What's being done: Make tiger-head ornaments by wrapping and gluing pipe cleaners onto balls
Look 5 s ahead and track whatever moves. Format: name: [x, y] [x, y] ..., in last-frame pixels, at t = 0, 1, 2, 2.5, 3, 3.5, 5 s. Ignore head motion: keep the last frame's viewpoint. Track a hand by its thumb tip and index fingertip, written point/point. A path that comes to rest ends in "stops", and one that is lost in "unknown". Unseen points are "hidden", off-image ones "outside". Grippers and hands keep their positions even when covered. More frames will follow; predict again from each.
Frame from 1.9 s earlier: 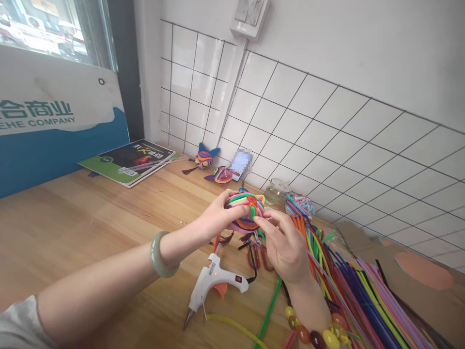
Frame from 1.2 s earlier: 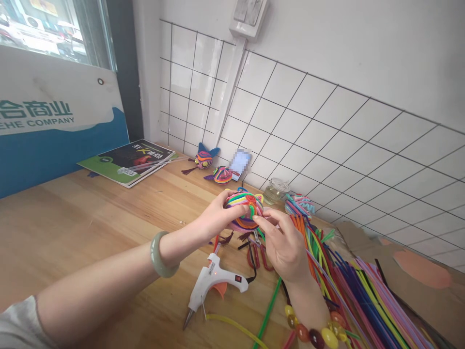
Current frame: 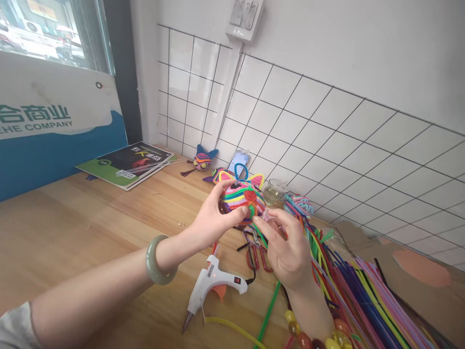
multicolored tiger-head ornament with pink ears: [243, 202] [242, 203] [247, 205] [252, 207] [250, 205] [249, 206] [252, 209]
left hand: [251, 206]/[238, 185] [250, 205]/[239, 188] [255, 213]/[243, 193] [257, 213]/[250, 190] [257, 216]/[246, 191] [257, 218]/[244, 192] [258, 234]/[247, 191]
right hand: [266, 231]/[253, 218] [267, 230]/[252, 215] [260, 222]/[267, 215] [266, 219]/[276, 211] [259, 222]/[271, 209] [256, 223]/[271, 206] [257, 233]/[279, 208]

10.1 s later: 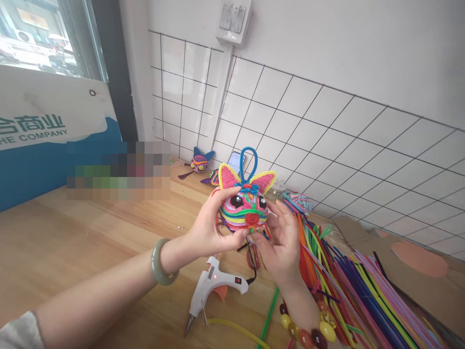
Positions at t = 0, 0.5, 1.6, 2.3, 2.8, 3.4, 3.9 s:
left hand: [248, 231]/[242, 191] [247, 231]/[242, 191] [243, 199]/[241, 196] [253, 224]/[243, 194] stops
right hand: [252, 230]/[273, 203] [251, 230]/[274, 204] [256, 214]/[258, 199] [257, 214]/[263, 199] stops

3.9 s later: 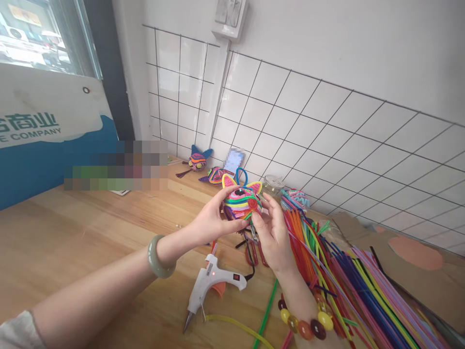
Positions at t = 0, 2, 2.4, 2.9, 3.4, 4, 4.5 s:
multicolored tiger-head ornament with pink ears: [240, 204] [228, 187] [230, 191] [228, 190] [232, 192] [238, 198] [243, 205]
blue pipe cleaner: hidden hidden hidden [292, 226] [286, 214] [274, 213] [255, 225]
left hand: [249, 223]/[243, 189] [235, 193]/[222, 174] [236, 197]/[224, 178] [236, 196]/[223, 176] [229, 187]/[226, 178] [244, 205]/[233, 183] [250, 208]/[238, 188]

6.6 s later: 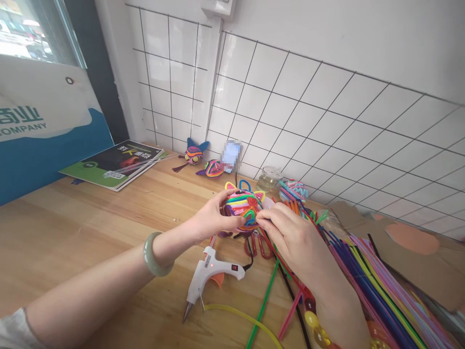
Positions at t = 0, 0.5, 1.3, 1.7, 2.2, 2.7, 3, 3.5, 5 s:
multicolored tiger-head ornament with pink ears: [242, 209] [217, 188] [208, 193] [198, 191] stops
blue pipe cleaner: [252, 218] [260, 212] [244, 223] [246, 223] [240, 223] [240, 219] [245, 215] [242, 220] [241, 217]
left hand: [251, 220]/[242, 193] [224, 202]/[218, 178] [210, 202]/[206, 182] [188, 192]/[185, 194] [195, 190]/[200, 192] [236, 222]/[228, 231] [231, 212]/[233, 221] [232, 221]/[230, 226] [234, 218]/[234, 228]
right hand: [262, 220]/[256, 224] [264, 214]/[260, 218] [249, 223]/[247, 228] [251, 230]/[250, 239] [246, 224]/[244, 232] [246, 217]/[242, 222] [246, 217]/[240, 217] [247, 221]/[242, 225] [247, 216]/[242, 218]

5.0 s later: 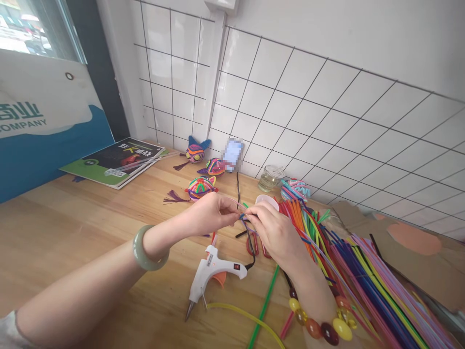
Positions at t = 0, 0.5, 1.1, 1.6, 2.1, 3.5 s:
blue pipe cleaner: [243, 216] [244, 216] [245, 210] [243, 205] stops
left hand: [237, 217]/[236, 227] [238, 221]/[241, 223] [244, 218]/[242, 219] [245, 209]/[240, 212] [247, 208]/[241, 213] [246, 205]/[242, 211]
right hand: [249, 215]/[244, 217] [247, 216]/[245, 218] [249, 211]/[245, 213] [249, 210]/[242, 206] stops

